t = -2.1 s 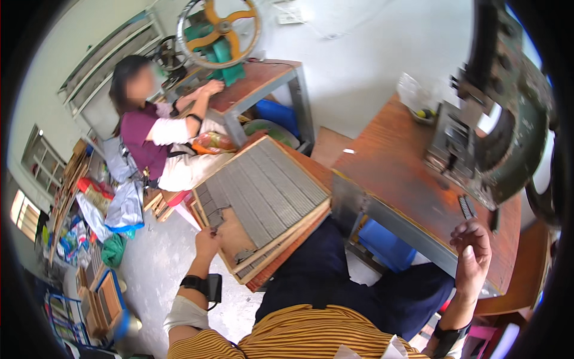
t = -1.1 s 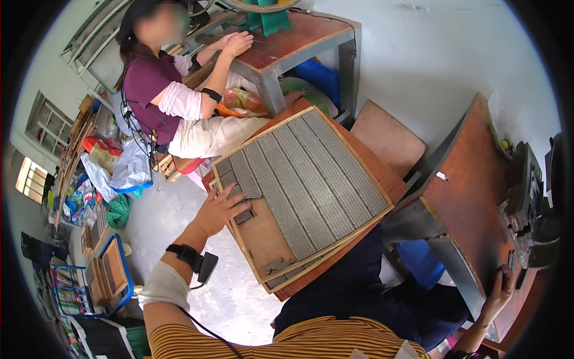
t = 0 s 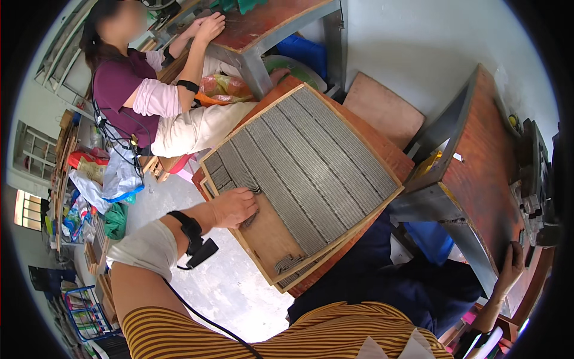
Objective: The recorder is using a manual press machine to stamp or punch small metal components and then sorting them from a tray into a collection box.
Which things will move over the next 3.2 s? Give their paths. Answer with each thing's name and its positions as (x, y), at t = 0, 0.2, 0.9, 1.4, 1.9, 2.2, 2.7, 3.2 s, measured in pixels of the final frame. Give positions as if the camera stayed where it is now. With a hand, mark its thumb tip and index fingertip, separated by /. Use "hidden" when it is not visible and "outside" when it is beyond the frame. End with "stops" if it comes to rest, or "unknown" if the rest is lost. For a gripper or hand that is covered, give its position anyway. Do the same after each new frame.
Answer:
stack of small metal strips: (248, 218) (266, 226) (273, 247) (275, 248) (267, 215) (516, 164) (529, 173) (538, 180)
left hand: (245, 218)/(253, 207) (261, 241)/(264, 218) (269, 253)/(269, 236) (270, 254)/(268, 234) (276, 221)/(271, 212) (508, 177)/(502, 157) (540, 181)/(528, 160) (520, 220)/(536, 158)
right hand: (511, 249)/(512, 243) (510, 248)/(512, 242) (506, 248)/(508, 243) (502, 250)/(505, 246) (492, 251)/(498, 247) (490, 256)/(496, 252) (490, 258)/(496, 254) (535, 192)/(544, 186)

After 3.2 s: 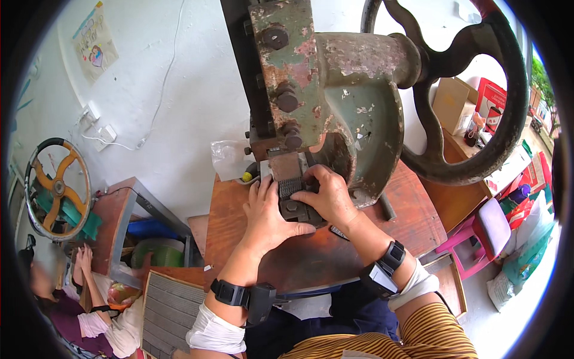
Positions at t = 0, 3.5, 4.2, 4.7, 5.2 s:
stack of small metal strips: (290, 188) (287, 192) (291, 186) (278, 258) (292, 265)
large dark press handwheel: (446, 76) (432, 106) (446, 73) stops
left hand: (311, 228)/(275, 175) (301, 233)/(269, 178) (295, 193)/(277, 191) (281, 270)/(270, 254) (296, 274)/(280, 243)
right hand: (300, 195)/(308, 175) (508, 137)/(506, 132) unknown

